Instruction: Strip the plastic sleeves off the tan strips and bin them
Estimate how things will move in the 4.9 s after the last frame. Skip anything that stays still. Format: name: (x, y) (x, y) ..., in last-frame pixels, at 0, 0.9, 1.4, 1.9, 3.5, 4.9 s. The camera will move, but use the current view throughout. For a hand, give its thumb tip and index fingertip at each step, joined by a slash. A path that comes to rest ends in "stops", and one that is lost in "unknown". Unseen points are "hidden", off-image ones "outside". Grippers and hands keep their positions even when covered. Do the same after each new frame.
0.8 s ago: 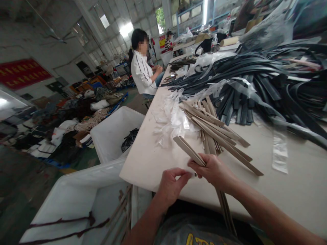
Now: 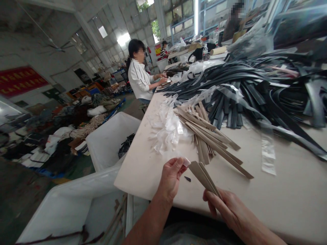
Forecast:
small bunch of tan strips: (211, 186) hidden hidden (212, 178) (225, 165) (191, 166)
clear plastic sleeve: (183, 160) (191, 160) (188, 159) (186, 163) hidden hidden
left hand: (182, 159)/(184, 163) (196, 169)/(199, 169) (188, 156)/(191, 155) (188, 158)/(192, 162) (119, 173)/(121, 172) (184, 180)/(186, 183)

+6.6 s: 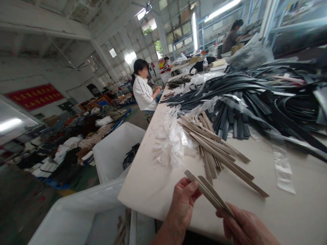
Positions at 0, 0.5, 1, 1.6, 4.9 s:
small bunch of tan strips: hidden (217, 207) (215, 199) (213, 202) (240, 183)
clear plastic sleeve: (185, 171) (182, 173) (189, 176) (195, 187) hidden
left hand: (195, 182)/(196, 182) (187, 176)/(187, 178) (200, 186)/(204, 190) (194, 184)/(198, 184) (170, 164)/(168, 166)

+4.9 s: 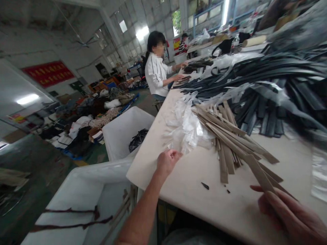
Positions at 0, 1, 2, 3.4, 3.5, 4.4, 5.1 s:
small bunch of tan strips: (266, 184) (221, 176) (235, 177) (242, 202) (241, 203) (224, 187) (215, 186)
clear plastic sleeve: (178, 151) (210, 193) (215, 187) (209, 165) (209, 165) (211, 167) (205, 172)
left hand: (182, 153)/(179, 154) (216, 204)/(217, 214) (222, 197)/(212, 193) (218, 168)/(215, 172) (220, 171)/(217, 173) (219, 174)/(223, 177) (200, 164)/(205, 165)
right hand: (266, 193)/(251, 189) (206, 173)/(209, 179) (221, 179)/(222, 185) (242, 207)/(246, 226) (241, 207)/(244, 226) (230, 200)/(224, 212) (221, 199)/(217, 210)

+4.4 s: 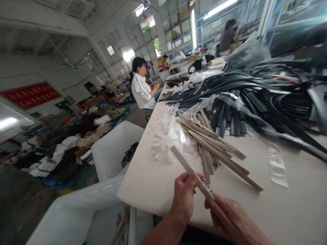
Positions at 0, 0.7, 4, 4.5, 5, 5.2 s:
small bunch of tan strips: (202, 186) (195, 187) hidden hidden hidden hidden
large bunch of tan strips: (217, 151) (217, 151) (210, 136) (246, 136) (256, 167) (247, 171)
clear plastic sleeve: (189, 170) (184, 176) hidden hidden hidden hidden
left hand: (195, 176)/(200, 178) (179, 169)/(184, 169) unknown
right hand: (208, 198)/(207, 212) (202, 199)/(202, 212) (208, 141)/(211, 139) (242, 144)/(242, 149) (260, 174)/(247, 178) unknown

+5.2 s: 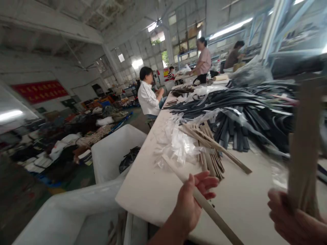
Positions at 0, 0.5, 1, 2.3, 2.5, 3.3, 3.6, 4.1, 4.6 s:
large bunch of tan strips: (250, 187) (226, 197) (234, 188) (194, 177) (192, 179) (226, 207) (222, 203) (218, 206) (208, 187)
clear plastic sleeve: hidden hidden (166, 164) (184, 193) (190, 200) (174, 168) (174, 168) (172, 169) (181, 175)
left hand: (191, 174)/(209, 174) (202, 181)/(215, 179) (169, 169)/(168, 168) (178, 197)/(180, 192) (192, 203)/(193, 205) (174, 168)/(175, 170) (178, 170)/(178, 173) (177, 171)/(178, 173) (197, 188)/(201, 192)

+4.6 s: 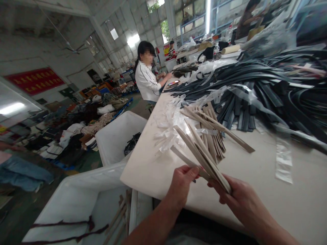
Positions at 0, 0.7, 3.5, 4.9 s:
large bunch of tan strips: (209, 167) (208, 169) (247, 183) (203, 156)
clear plastic sleeve: hidden hidden (168, 151) (192, 174)
left hand: (198, 168)/(201, 171) (191, 165)/(195, 167) (173, 158)/(170, 159) (195, 176)/(194, 180)
right hand: (212, 187)/(212, 191) (207, 185)/(209, 195) (233, 187)/(224, 195) (196, 163)/(195, 169)

